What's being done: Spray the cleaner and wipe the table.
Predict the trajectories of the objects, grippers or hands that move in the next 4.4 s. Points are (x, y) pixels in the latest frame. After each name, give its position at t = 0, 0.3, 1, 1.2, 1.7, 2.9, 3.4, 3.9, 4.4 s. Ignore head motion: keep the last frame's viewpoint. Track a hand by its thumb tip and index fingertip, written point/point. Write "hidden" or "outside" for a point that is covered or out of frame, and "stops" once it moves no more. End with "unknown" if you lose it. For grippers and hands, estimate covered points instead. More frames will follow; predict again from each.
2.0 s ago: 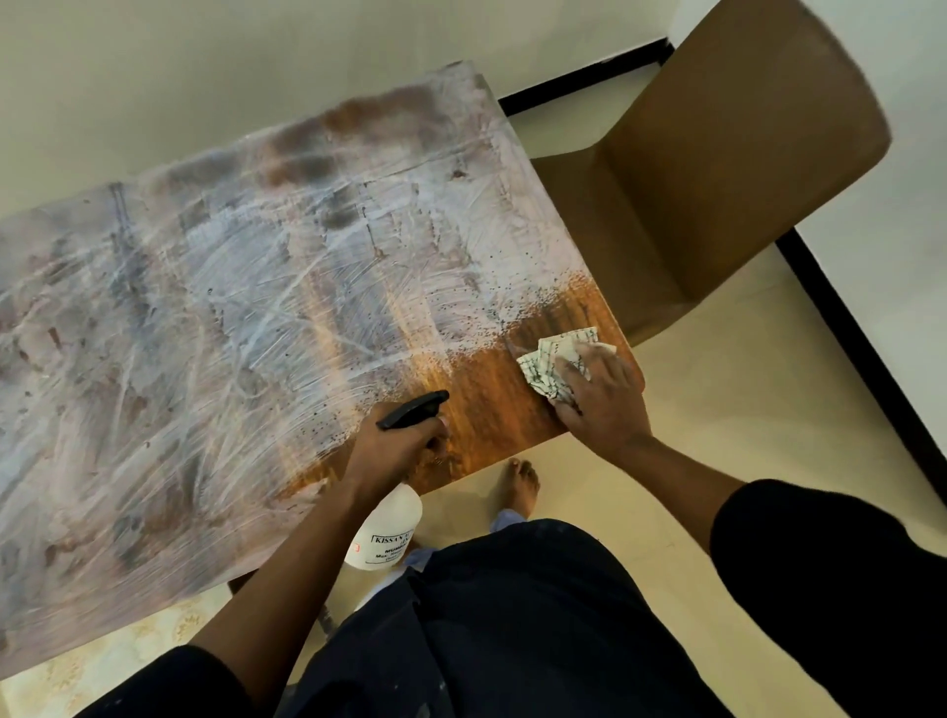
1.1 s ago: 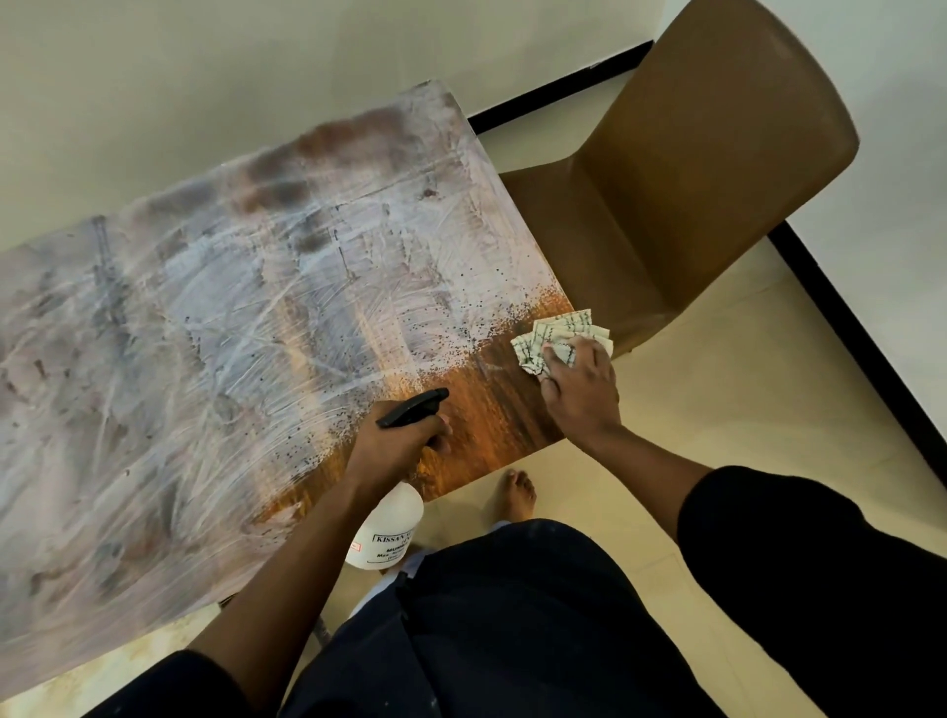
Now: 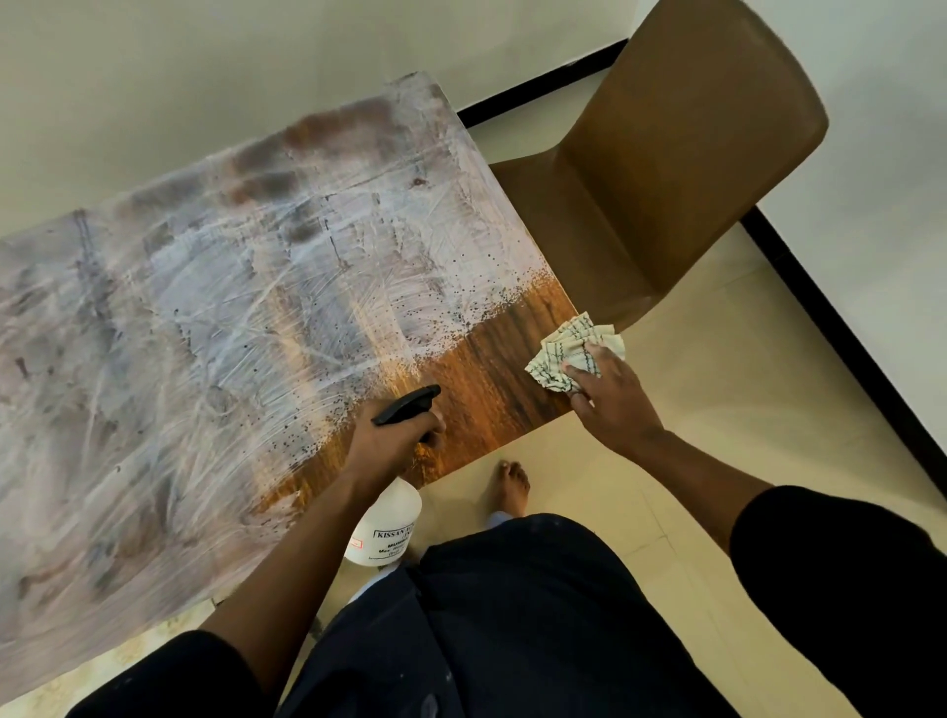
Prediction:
white spray bottle with black trigger: (386, 499) (366, 505) (172, 665) (145, 692) (157, 671) (162, 662) (243, 608) (310, 559) (333, 512)
checked cloth: (573, 354) (575, 382) (262, 513) (226, 543) (365, 481) (388, 485) (419, 425) (395, 409) (520, 333)
left hand: (433, 419)/(437, 428) (417, 427)/(422, 437) (206, 566)/(217, 566) (169, 589)/(182, 585) (179, 573)/(193, 554) (185, 559)/(194, 537) (262, 508)/(273, 518) (324, 460)/(334, 471) (361, 417)/(368, 408)
right hand: (576, 392)/(571, 372) (564, 423)/(566, 400) (268, 570)/(254, 534) (236, 599)/(226, 567) (370, 534)/(375, 497) (408, 539)/(393, 501) (422, 479)/(419, 448) (410, 446)/(395, 419) (511, 368)/(513, 343)

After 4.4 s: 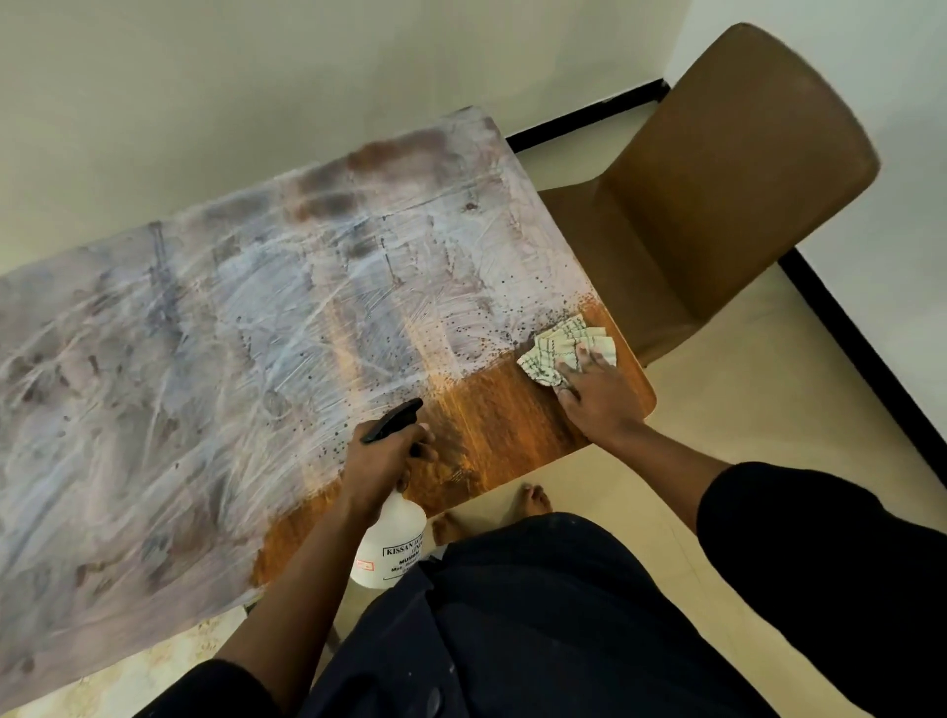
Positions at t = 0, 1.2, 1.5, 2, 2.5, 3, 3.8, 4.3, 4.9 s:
white spray bottle with black trigger: (391, 517) (439, 449) (479, 412) (505, 402) (508, 396) (501, 405) (502, 376) (479, 363) (447, 350)
checked cloth: (567, 352) (573, 324) (558, 261) (597, 336) (575, 283) (566, 253) (527, 251) (543, 331) (512, 253)
left hand: (419, 425)/(427, 417) (472, 376)/(482, 371) (503, 340)/(512, 340) (529, 331)/(537, 341) (525, 328)/(536, 318) (516, 332)/(527, 334) (512, 311)/(524, 294) (488, 299)/(495, 278) (461, 285)/(455, 258)
right hand: (558, 385)/(559, 361) (570, 357)/(567, 327) (558, 288)/(549, 264) (605, 378)/(596, 350) (578, 312)/(569, 285) (562, 283)/(563, 269) (527, 277)/(520, 254) (545, 370)/(537, 335) (506, 275)/(507, 242)

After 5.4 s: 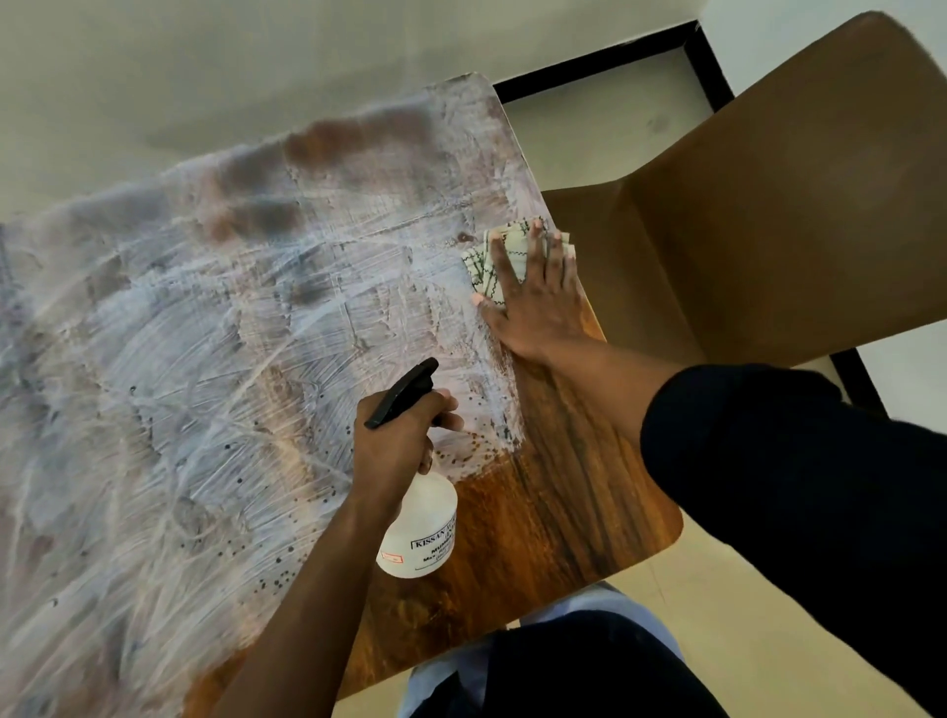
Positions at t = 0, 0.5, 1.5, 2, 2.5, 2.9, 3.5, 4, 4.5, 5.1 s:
white spray bottle with black trigger: (416, 493) (425, 481) (448, 423) (452, 383) (443, 350) (426, 323) (404, 332) (412, 328) (413, 315) (392, 280)
checked cloth: (515, 264) (545, 342) (531, 319) (525, 247) (542, 266) (528, 248) (485, 159) (499, 232) (477, 154) (474, 135)
left hand: (439, 392)/(456, 387) (446, 378)/(457, 354) (476, 329)/(487, 319) (476, 290)/(473, 255) (468, 252)/(466, 227) (445, 226)/(439, 201) (417, 238)/(412, 213) (422, 233)/(413, 207) (423, 219)/(415, 190) (399, 182)/(389, 157)
right hand: (482, 297)/(506, 236) (521, 384)/(530, 328) (512, 359)/(520, 303) (505, 288)/(518, 232) (518, 304)/(532, 249) (506, 288)/(519, 234) (457, 194)/(474, 138) (478, 272)/(489, 216) (455, 194)/(465, 138) (450, 165)/(464, 109)

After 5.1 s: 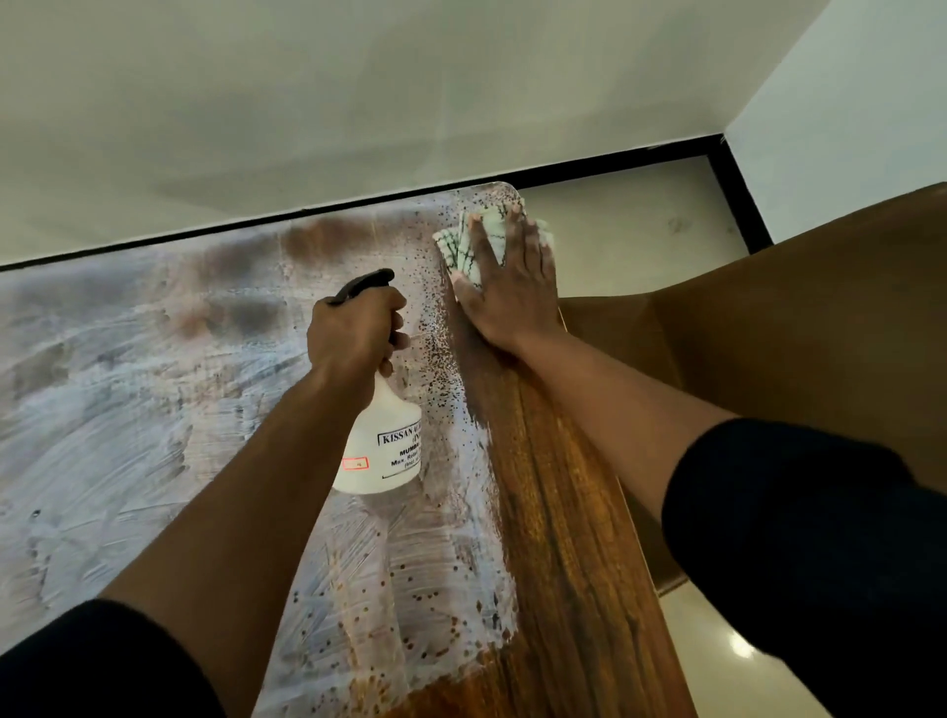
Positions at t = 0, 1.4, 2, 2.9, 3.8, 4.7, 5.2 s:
white spray bottle with black trigger: (374, 410) (346, 416) (317, 447) (180, 467) (161, 497) (64, 549) outside
checked cloth: (491, 249) (474, 202) (489, 322) (270, 284) (200, 267) (170, 328) (279, 290)
left hand: (397, 301)/(390, 269) (368, 308)/(364, 271) (338, 335)/(331, 319) (160, 354)/(154, 316) (146, 376)/(133, 335) (51, 410)/(33, 370) outside
right hand: (460, 277)/(483, 220) (443, 231)/(466, 173) (460, 360)/(480, 298) (255, 327)/(257, 263) (170, 309)/(169, 243) (145, 379)/(136, 312) (253, 313)/(270, 258)

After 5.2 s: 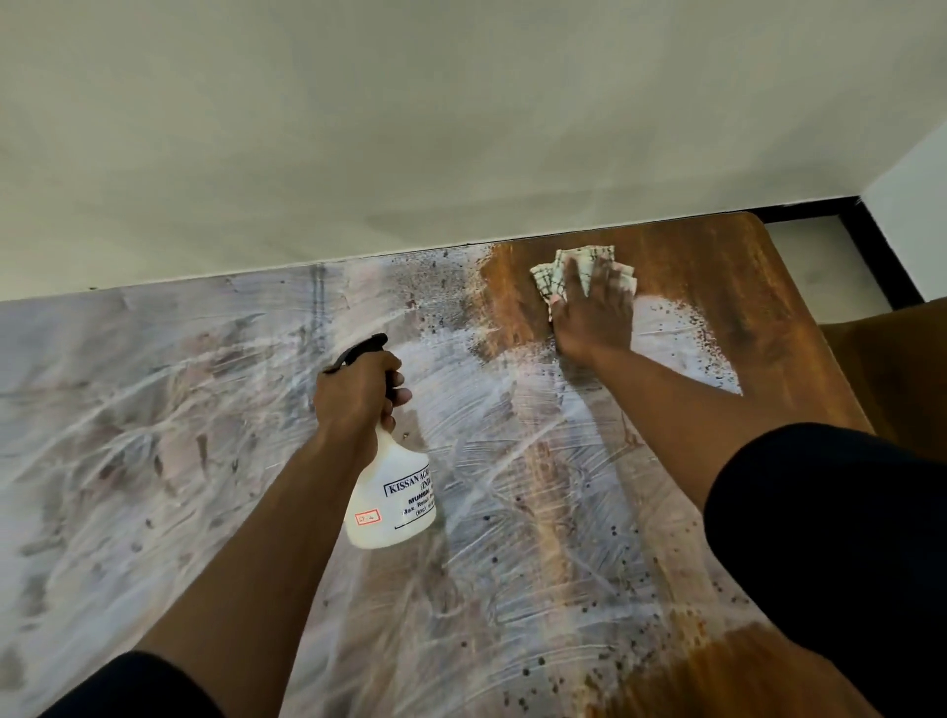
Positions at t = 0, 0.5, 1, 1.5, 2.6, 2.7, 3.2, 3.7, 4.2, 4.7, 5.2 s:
white spray bottle with black trigger: (385, 468) (314, 481) (328, 451) (314, 458) (269, 594) (258, 604) (231, 558) (162, 529) (167, 490) (165, 473) (161, 473)
checked cloth: (583, 281) (363, 309) (485, 254) (378, 278) (441, 318) (434, 322) (322, 363) (297, 332) (353, 280) (222, 300) (343, 265)
left hand: (393, 364)/(386, 335) (324, 375)/(316, 345) (336, 351)/(331, 325) (316, 357)/(326, 360) (252, 477)/(235, 451) (239, 485)/(225, 467) (218, 448)/(203, 415) (167, 423)/(157, 393) (177, 392)/(182, 360) (177, 382)/(194, 369) (167, 378)/(173, 348)
right hand: (559, 299)/(577, 257) (344, 343)/(337, 294) (463, 267)/(481, 227) (372, 304)/(372, 257) (425, 344)/(429, 295) (412, 350)/(419, 301) (324, 403)/(308, 350) (280, 364)/(287, 311) (333, 299)/(355, 253) (213, 326)/(214, 280) (317, 281)/(339, 239)

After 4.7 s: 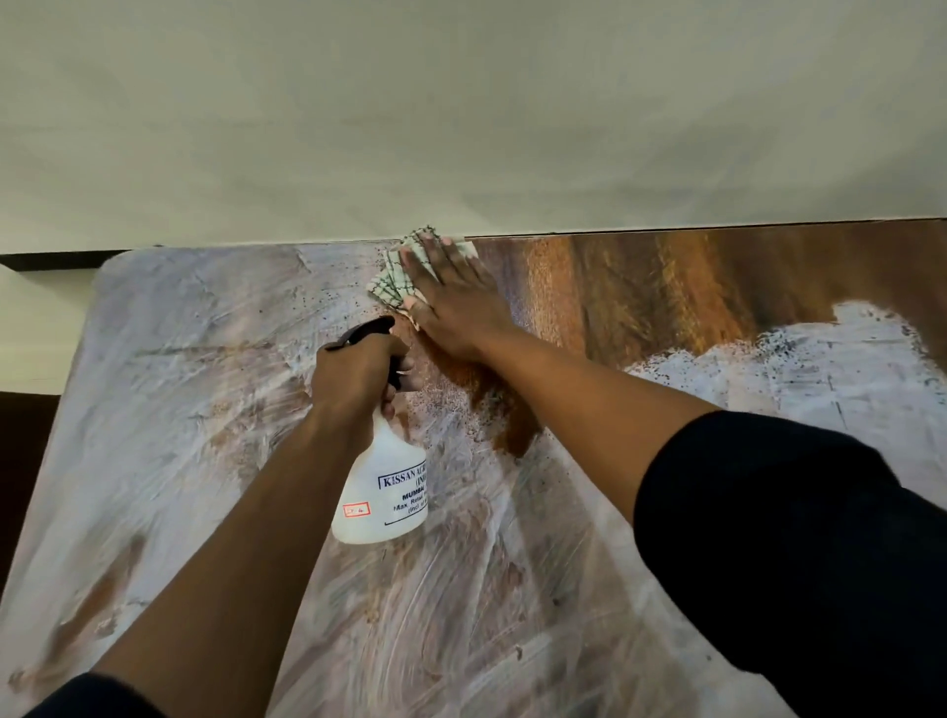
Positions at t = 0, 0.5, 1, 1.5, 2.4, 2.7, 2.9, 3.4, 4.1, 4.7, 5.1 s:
white spray bottle with black trigger: (379, 456) (376, 455) (295, 481) (251, 506) (215, 520) (206, 519) (209, 518) (163, 546) (123, 565) (95, 568) (96, 559)
checked cloth: (422, 269) (550, 243) (327, 296) (383, 272) (318, 274) (220, 326) (306, 262) (156, 346) (114, 364) (125, 312) (121, 273)
left hand: (400, 356)/(401, 343) (390, 351)/(386, 318) (294, 366)/(292, 348) (231, 390)/(213, 353) (192, 404)/(184, 378) (179, 407)/(180, 388) (178, 406)/(174, 385) (133, 433)/(137, 437) (69, 457)/(82, 448) (59, 457)/(57, 466) (51, 446)/(52, 453)
right hand: (412, 298)/(413, 247) (522, 258)/(545, 215) (323, 336)/(311, 281) (361, 297)/(369, 244) (299, 303)/(304, 246) (214, 361)/(195, 306) (292, 287)/(296, 234) (145, 387)/(126, 333) (98, 408)/(77, 353) (108, 351)/(97, 295) (113, 296)/(102, 247)

